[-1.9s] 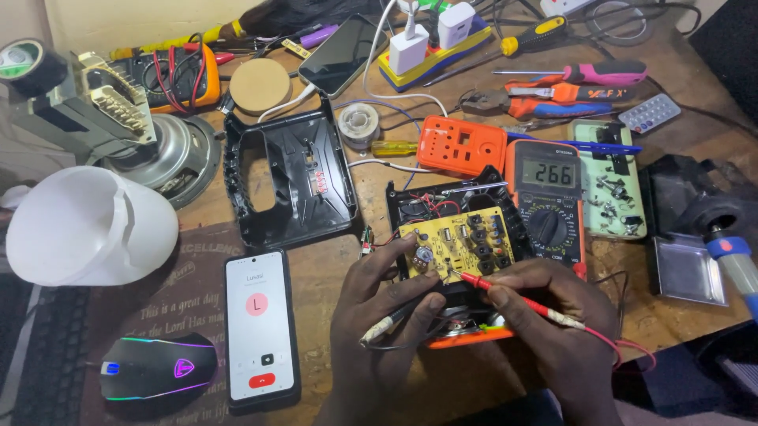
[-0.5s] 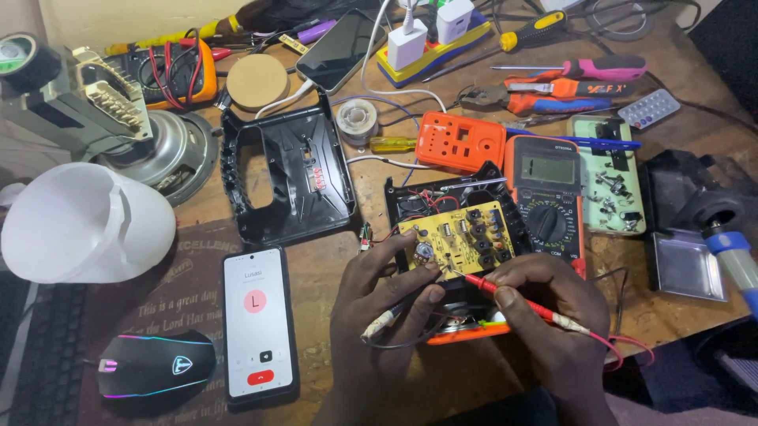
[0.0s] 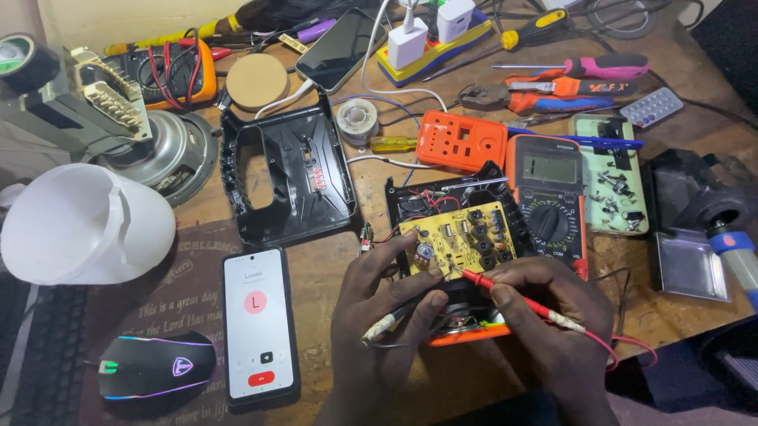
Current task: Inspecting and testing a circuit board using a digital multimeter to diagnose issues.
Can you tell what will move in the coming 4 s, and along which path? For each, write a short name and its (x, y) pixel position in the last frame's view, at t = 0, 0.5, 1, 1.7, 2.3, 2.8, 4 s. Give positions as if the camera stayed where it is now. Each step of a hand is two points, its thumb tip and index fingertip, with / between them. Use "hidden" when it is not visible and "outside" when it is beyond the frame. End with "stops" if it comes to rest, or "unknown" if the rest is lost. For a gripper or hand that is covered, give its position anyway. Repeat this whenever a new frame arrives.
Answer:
yellow and green circuit board: (457, 243) (457, 243) (457, 244) (459, 243) (459, 242) (459, 245) (458, 274)
red multimeter probe: (521, 299) (521, 299) (522, 300) (526, 304) (522, 307) (593, 252) (564, 261)
black multimeter probe: (398, 314) (400, 316) (399, 315) (399, 308) (400, 308) (399, 310) (361, 355)
left hand: (436, 294)/(437, 274) (437, 297)/(436, 274) (436, 295)/(436, 274) (434, 288)/(434, 266) (434, 288)/(435, 265) (433, 291)/(434, 268) (413, 337)/(430, 318)
right hand: (498, 286)/(498, 285) (497, 285)/(497, 283) (499, 285)/(500, 286) (504, 289)/(503, 292) (501, 294)/(498, 294) (566, 245)/(556, 232) (539, 289)/(522, 281)

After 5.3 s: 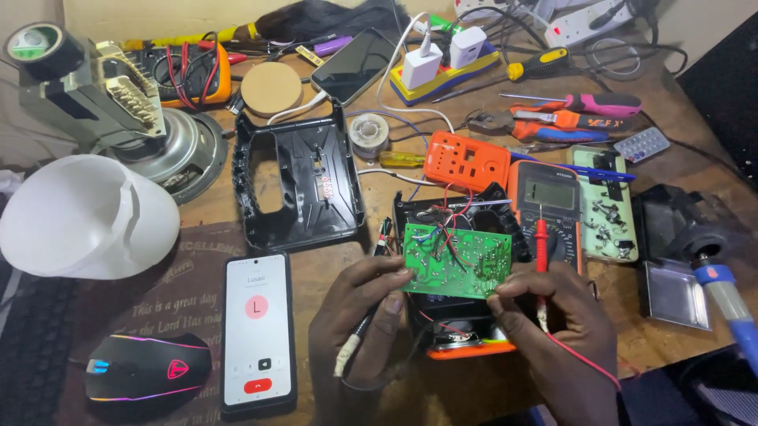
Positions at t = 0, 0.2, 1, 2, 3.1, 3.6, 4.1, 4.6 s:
red multimeter probe: (541, 266) (543, 266) (560, 267) (517, 308) (520, 313) stops
black multimeter probe: (359, 333) (375, 349) (401, 345) (402, 339) (404, 344) (403, 343) (410, 341) (411, 342)
left hand: (393, 300)/(409, 279) (412, 312)/(421, 293) (436, 315)/(443, 316) (437, 310)/(443, 309) (436, 315)/(444, 314) (437, 313)/(444, 311) stops
right hand: (494, 301)/(503, 297) (497, 299)/(505, 296) (548, 309)/(533, 285) (497, 298)/(493, 292) (503, 302)/(498, 299) stops

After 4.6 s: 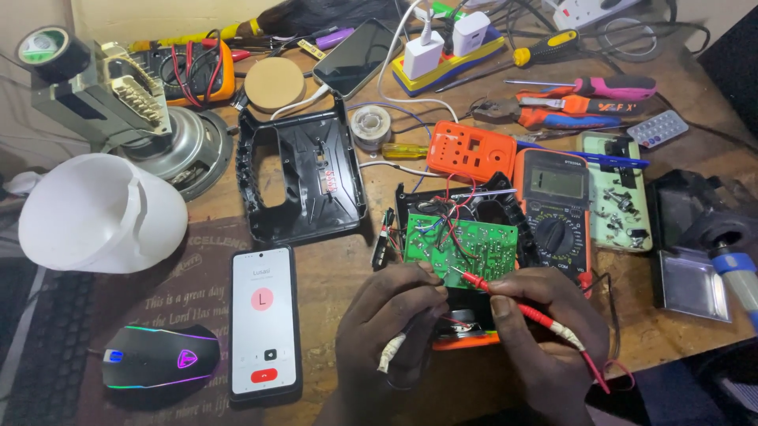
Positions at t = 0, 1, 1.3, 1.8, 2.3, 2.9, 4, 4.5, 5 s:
red multimeter probe: (519, 306) (520, 307) (519, 307) (517, 307) (518, 308) (520, 308) (528, 305) (543, 297) (534, 311)
right hand: (501, 295)/(496, 290) (500, 294)/(496, 291) (500, 293)/(497, 290) (500, 296)/(496, 293) (501, 296)/(495, 292) (500, 296)/(494, 293) (513, 294)/(505, 290) (519, 292)/(507, 274) (508, 297)/(507, 291)

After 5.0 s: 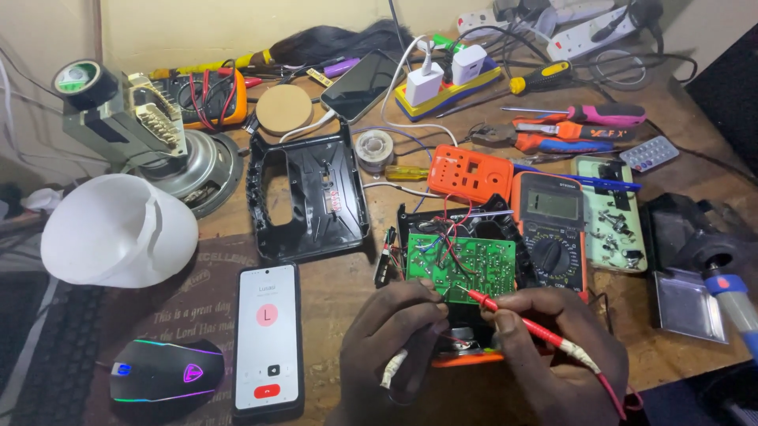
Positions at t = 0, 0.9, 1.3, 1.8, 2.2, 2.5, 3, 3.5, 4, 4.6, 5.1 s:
red multimeter probe: (528, 325) (517, 313) (518, 315) (514, 312) (514, 313) (514, 312) (517, 315) stops
right hand: (503, 312)/(502, 306) (495, 303)/(490, 301) (498, 302)/(497, 301) (492, 300)/(492, 297) (493, 300)/(491, 297) (494, 299)/(491, 297) (497, 300)/(494, 299) (495, 306)/(495, 303) stops

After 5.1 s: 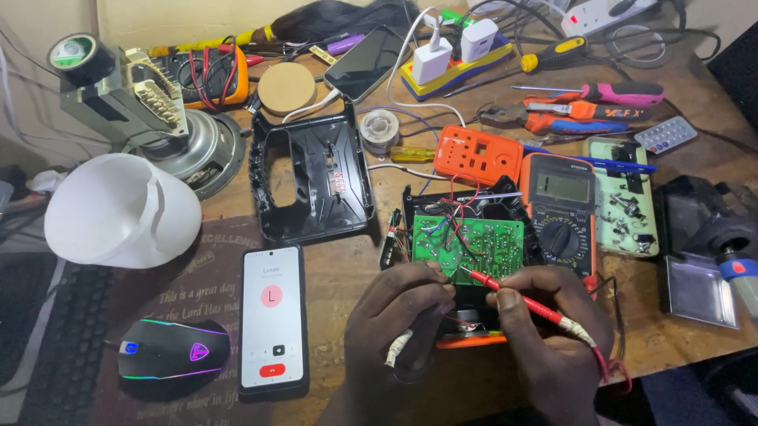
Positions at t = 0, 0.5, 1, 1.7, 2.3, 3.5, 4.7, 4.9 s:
red multimeter probe: (529, 304) (528, 304) (526, 305) (527, 302) (533, 302) (614, 229) (586, 257) (584, 262)
left hand: (441, 299)/(450, 297) (443, 298)/(451, 297) (444, 300)/(451, 298) (446, 301)/(453, 300) (445, 301)/(452, 299) (446, 301)/(454, 300) (451, 302)/(458, 299) (455, 306)/(459, 300)
right hand: (507, 290)/(505, 289) (505, 291)/(505, 288) (505, 290)/(503, 288) (505, 289)/(503, 289) (511, 287)/(508, 287) (638, 258)/(614, 213) (551, 262)/(560, 236) (548, 266)/(553, 246)

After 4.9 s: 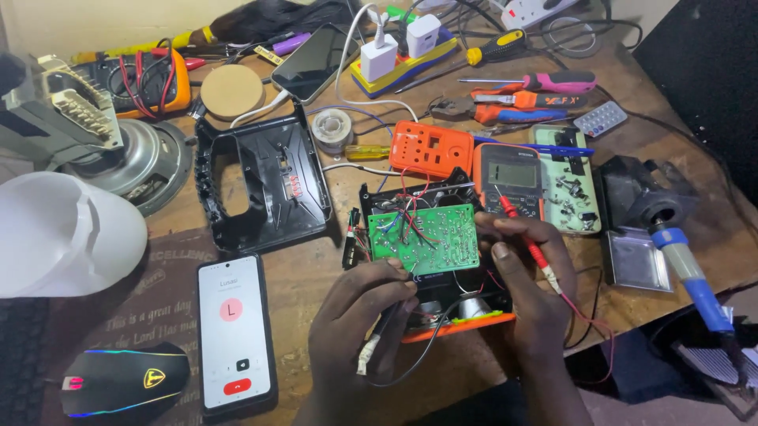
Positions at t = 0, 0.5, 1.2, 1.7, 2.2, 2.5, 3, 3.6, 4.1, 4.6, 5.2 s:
red multimeter probe: (528, 243) (570, 246) (540, 237) (531, 224) (525, 263) (537, 222) (484, 299) (485, 292) (478, 292) stops
right hand: (496, 250)/(499, 231) (547, 263)/(537, 220) (538, 259)/(521, 216) (554, 252)/(528, 207) (505, 262)/(490, 236) (559, 251)/(537, 224) (454, 284)/(447, 274) (460, 275)/(461, 275) (456, 273)/(460, 275) stops

